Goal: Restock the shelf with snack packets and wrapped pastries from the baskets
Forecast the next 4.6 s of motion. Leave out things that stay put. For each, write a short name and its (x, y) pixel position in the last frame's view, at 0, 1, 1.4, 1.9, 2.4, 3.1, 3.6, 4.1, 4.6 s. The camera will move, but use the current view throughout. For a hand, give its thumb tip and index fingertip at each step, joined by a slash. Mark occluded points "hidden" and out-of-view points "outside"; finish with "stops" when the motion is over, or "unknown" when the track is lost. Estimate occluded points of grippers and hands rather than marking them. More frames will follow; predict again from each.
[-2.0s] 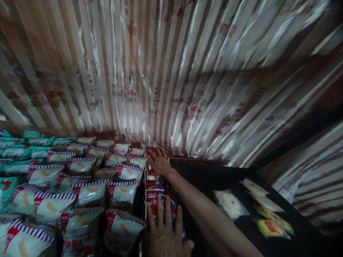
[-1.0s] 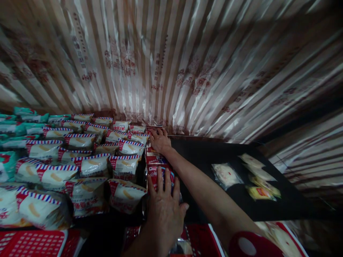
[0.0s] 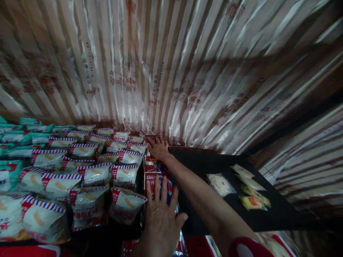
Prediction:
left hand: (188, 212)/(178, 187) (186, 211)/(178, 184) (185, 209)/(178, 184) outside outside outside outside unknown
right hand: (148, 144)/(149, 139) (187, 178)/(181, 174) (188, 196)/(178, 192) outside outside outside unknown

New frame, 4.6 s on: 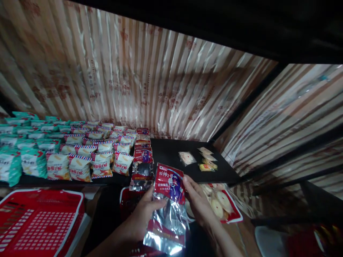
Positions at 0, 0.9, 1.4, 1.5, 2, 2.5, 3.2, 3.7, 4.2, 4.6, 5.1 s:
red and silver foil snack packet: (168, 206) (146, 144) (145, 142) (145, 142) (143, 144) (143, 148) (144, 140) stops
red and silver foil snack packet: hidden hidden hidden hidden hidden hidden hidden hidden (157, 207) (177, 211) (150, 159)
left hand: (165, 199)/(166, 183) (147, 155)/(144, 150) (148, 152)/(144, 148) (149, 152)/(144, 147) (149, 150)/(146, 147) (151, 170)/(154, 163) (145, 199)/(145, 200) unknown
right hand: (182, 177)/(176, 178) (150, 135)/(151, 136) (148, 134)/(150, 132) (149, 135)/(150, 132) (138, 140)/(139, 137) (138, 142)/(140, 137) (151, 196)/(150, 204) unknown

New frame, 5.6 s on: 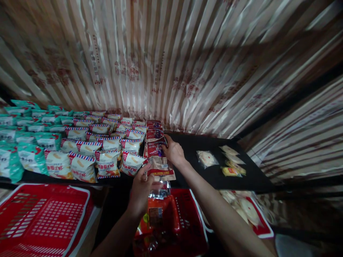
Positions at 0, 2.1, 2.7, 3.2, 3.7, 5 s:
red and silver foil snack packet: (158, 159) (151, 151) stops
left hand: (154, 175)/(150, 165) (167, 216)/(164, 214) unknown
right hand: (163, 145)/(164, 135) (172, 195)/(174, 195) (166, 194)/(167, 193) unknown

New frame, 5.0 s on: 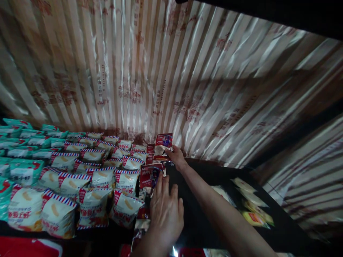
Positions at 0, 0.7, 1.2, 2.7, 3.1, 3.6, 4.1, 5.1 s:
red and silver foil snack packet: (150, 181) (150, 181) (150, 181) (155, 171) (155, 171) (149, 174) stops
left hand: (177, 196)/(175, 183) (178, 203)/(172, 184) (179, 202)/(172, 184) (174, 193)/(164, 174) (173, 193)/(164, 176) (177, 197)/(167, 178) (187, 216)/(183, 199) outside

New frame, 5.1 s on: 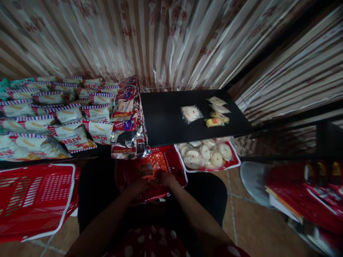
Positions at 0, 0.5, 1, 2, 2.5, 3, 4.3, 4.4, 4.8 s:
red and silver foil snack packet: hidden hidden (164, 178) (172, 229) (178, 204) (131, 154) (119, 114) stops
left hand: (149, 188)/(147, 189) (150, 193)/(148, 190) (163, 196)/(160, 197) (162, 208)/(161, 202) (173, 217)/(174, 190) (131, 157)/(126, 141) (133, 143)/(130, 128) (133, 141)/(129, 127) (132, 139)/(129, 127)
right hand: (159, 184)/(159, 180) (157, 182)/(156, 177) (179, 173)/(179, 165) (201, 227)/(197, 203) (180, 200)/(173, 181) (138, 141)/(141, 138) (129, 110)/(133, 107) (130, 110)/(132, 107) (133, 102)/(132, 111)

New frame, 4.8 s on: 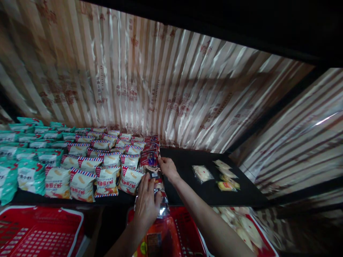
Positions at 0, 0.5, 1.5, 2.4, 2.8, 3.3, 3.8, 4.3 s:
red and silver foil snack packet: (151, 166) (154, 165) (153, 159) (150, 156) stops
left hand: (156, 192)/(154, 179) (156, 187)/(157, 177) (160, 170)/(158, 161) (159, 170)/(156, 158) stops
right hand: (159, 158)/(156, 164) (160, 157)/(158, 159) (160, 160)/(161, 157) (157, 153)/(156, 145) (147, 149)/(149, 144) (147, 150)/(150, 144) (149, 146)/(149, 141) (148, 146)/(149, 141)

